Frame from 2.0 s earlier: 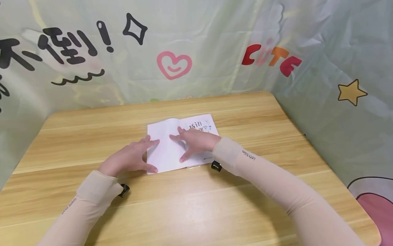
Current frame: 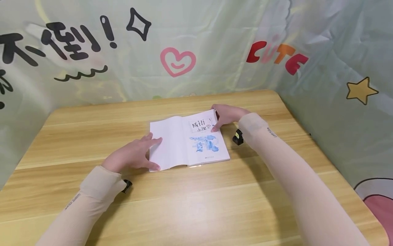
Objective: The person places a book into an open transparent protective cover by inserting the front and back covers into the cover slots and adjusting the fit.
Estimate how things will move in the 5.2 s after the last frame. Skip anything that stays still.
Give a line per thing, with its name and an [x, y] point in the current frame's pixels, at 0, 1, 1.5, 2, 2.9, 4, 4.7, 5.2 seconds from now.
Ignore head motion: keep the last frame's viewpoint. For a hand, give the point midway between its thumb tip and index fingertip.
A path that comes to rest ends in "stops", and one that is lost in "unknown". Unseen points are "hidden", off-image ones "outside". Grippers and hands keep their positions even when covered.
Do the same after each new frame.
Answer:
yellow paperback book: [187, 141] [188, 139] [186, 138] [183, 138] [169, 139] [164, 147] stops
left hand: [163, 153] [164, 153] [164, 154] [163, 154] [162, 145] [157, 145] stops
right hand: [214, 120] [213, 118] [206, 115] [195, 112] [173, 117] [158, 131] [154, 133] [154, 134]

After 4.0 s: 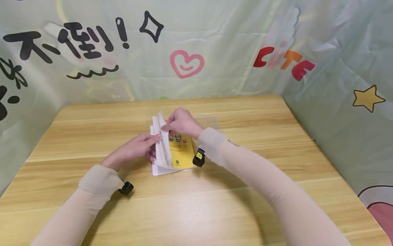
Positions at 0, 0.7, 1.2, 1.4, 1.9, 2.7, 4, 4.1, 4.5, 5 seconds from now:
left hand: [165, 144] [164, 145] [163, 145] [163, 145] [162, 145] [153, 148] [191, 127] [192, 128] [191, 135] [190, 137]
right hand: [165, 130] [162, 132] [162, 133] [163, 132] [169, 128] [189, 122] [192, 127] [192, 128] [198, 135] [209, 143]

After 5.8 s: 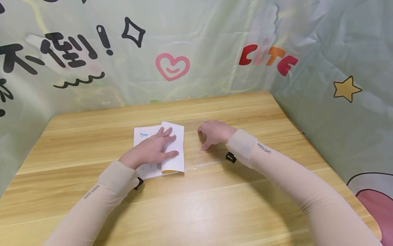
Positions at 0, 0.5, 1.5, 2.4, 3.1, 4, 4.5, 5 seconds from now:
left hand: [179, 146] [183, 147] [187, 146] [189, 143] [189, 145] [189, 146] [192, 148] [191, 142]

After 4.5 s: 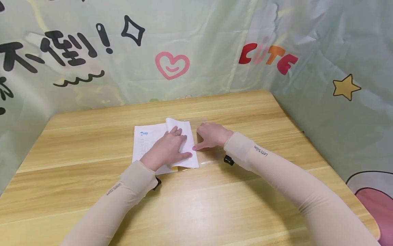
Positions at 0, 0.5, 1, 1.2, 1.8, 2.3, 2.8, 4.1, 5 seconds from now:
yellow paperback book: [165, 146] [165, 146] [165, 145] [166, 145] [166, 145] [168, 145] [170, 145] [175, 145] [177, 144]
left hand: [191, 147] [191, 140] [188, 141] [182, 143] [178, 145] [181, 145] [182, 145] [184, 147] [187, 148]

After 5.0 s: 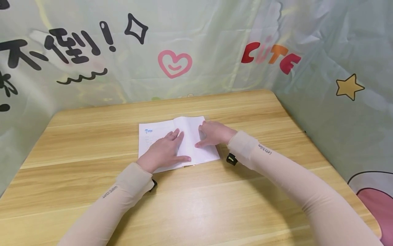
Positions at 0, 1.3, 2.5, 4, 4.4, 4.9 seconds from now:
yellow paperback book: [179, 143] [179, 143] [179, 140] [189, 138] [183, 141] [184, 141]
transparent plastic book cover: [193, 141] [188, 141] [184, 139] [192, 137] [186, 139] [185, 140]
left hand: [189, 146] [189, 146] [185, 144] [174, 147] [173, 148] [172, 140]
right hand: [202, 141] [214, 124] [208, 121] [210, 111] [199, 115] [192, 128]

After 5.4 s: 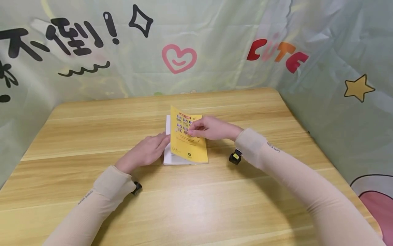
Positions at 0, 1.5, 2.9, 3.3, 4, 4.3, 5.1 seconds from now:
yellow paperback book: [186, 138] [185, 136] [184, 131] [184, 131] [183, 129] [180, 129] [179, 130]
transparent plastic book cover: [186, 138] [185, 136] [184, 131] [184, 131] [183, 129] [180, 129] [179, 130]
right hand: [192, 136] [194, 148] [208, 149] [206, 142] [206, 150] [202, 152] [200, 152]

